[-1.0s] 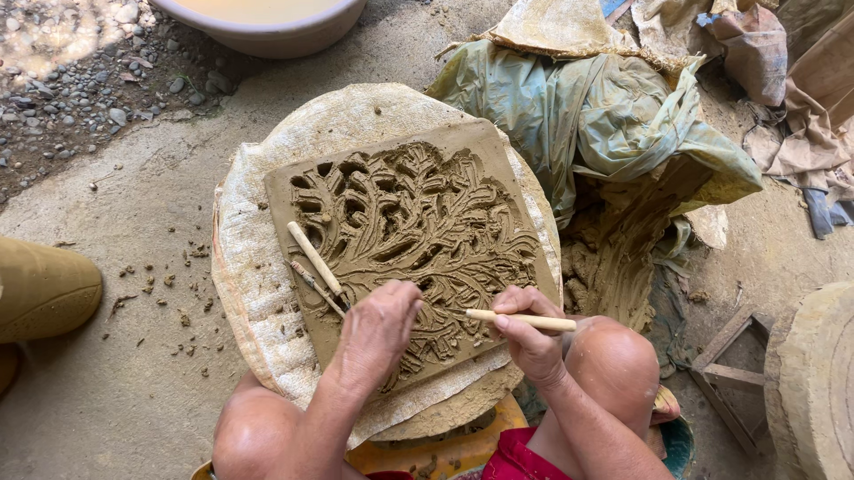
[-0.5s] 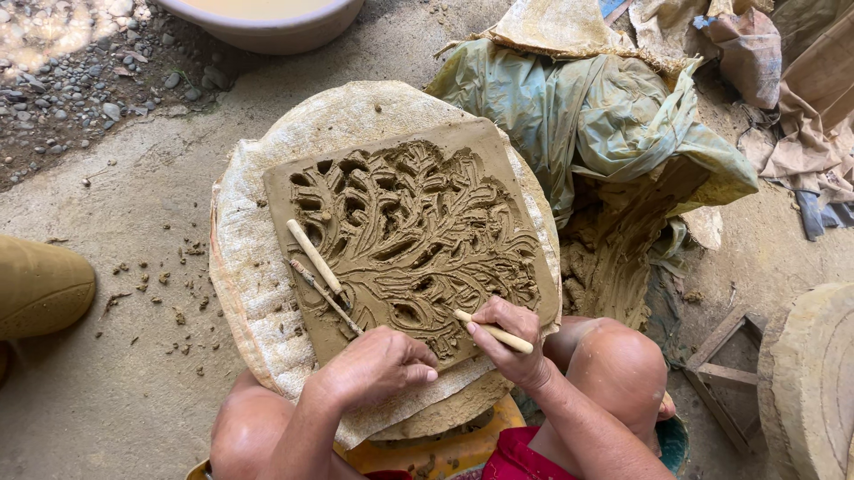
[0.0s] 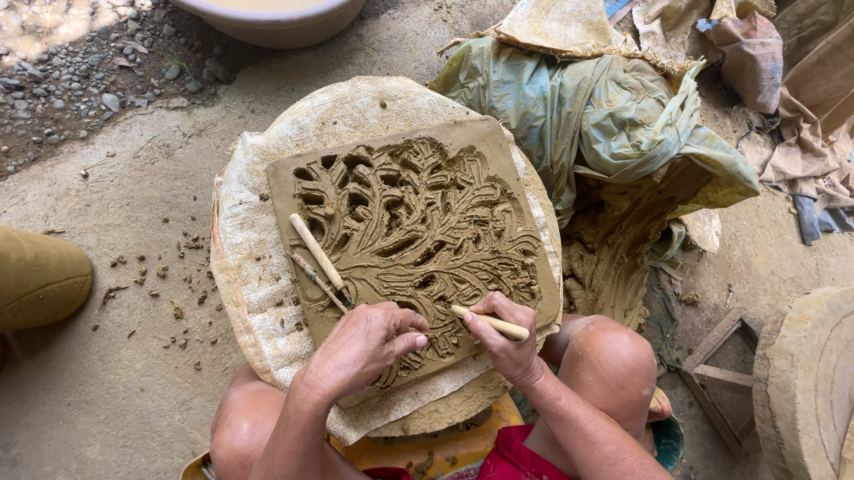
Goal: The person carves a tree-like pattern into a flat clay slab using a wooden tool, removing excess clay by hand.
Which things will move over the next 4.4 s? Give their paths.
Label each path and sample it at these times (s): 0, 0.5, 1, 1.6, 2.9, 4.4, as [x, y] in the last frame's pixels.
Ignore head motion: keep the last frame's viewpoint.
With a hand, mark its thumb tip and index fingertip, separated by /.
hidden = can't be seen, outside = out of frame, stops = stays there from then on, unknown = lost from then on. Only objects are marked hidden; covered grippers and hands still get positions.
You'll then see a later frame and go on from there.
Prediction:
wooden carving tool with tapered tip: [491, 323] [507, 308] [513, 313] [517, 301] [509, 294] [513, 247]
square clay slab with carved tree pattern: [411, 248] [411, 248] [411, 248] [406, 259] [421, 263] [421, 263]
left hand: [426, 343]/[423, 331] [413, 307]/[411, 297] [444, 305]/[437, 301] [464, 459]/[449, 444] [331, 273]/[333, 264] [415, 314]/[413, 309]
right hand: [469, 314]/[472, 316] [485, 299]/[487, 305] [494, 317]/[494, 305] [495, 300]/[494, 297] [483, 294]/[481, 289] [483, 257]/[484, 261]

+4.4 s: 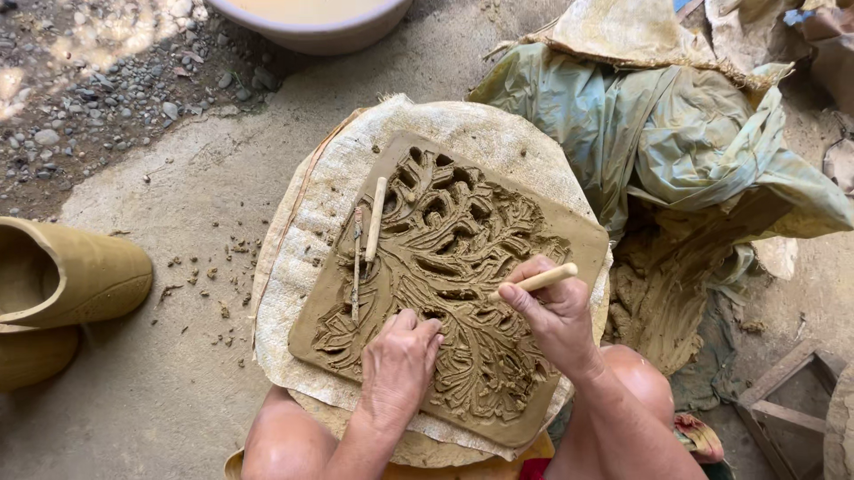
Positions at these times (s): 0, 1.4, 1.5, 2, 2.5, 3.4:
wooden carving tool with tapered tip: [536, 281] [471, 313] [471, 313] [471, 310] [472, 311] [489, 331]
left hand: [433, 333]/[431, 328] [365, 326]/[370, 314] [365, 326]/[370, 314] [366, 329]/[371, 317] [365, 328]/[370, 317] [410, 326]/[400, 293]
right hand: [503, 291]/[504, 294] [451, 313]/[448, 305] [450, 312]/[446, 305] [449, 309]/[446, 304] [449, 310]/[448, 305] [465, 331]/[459, 314]

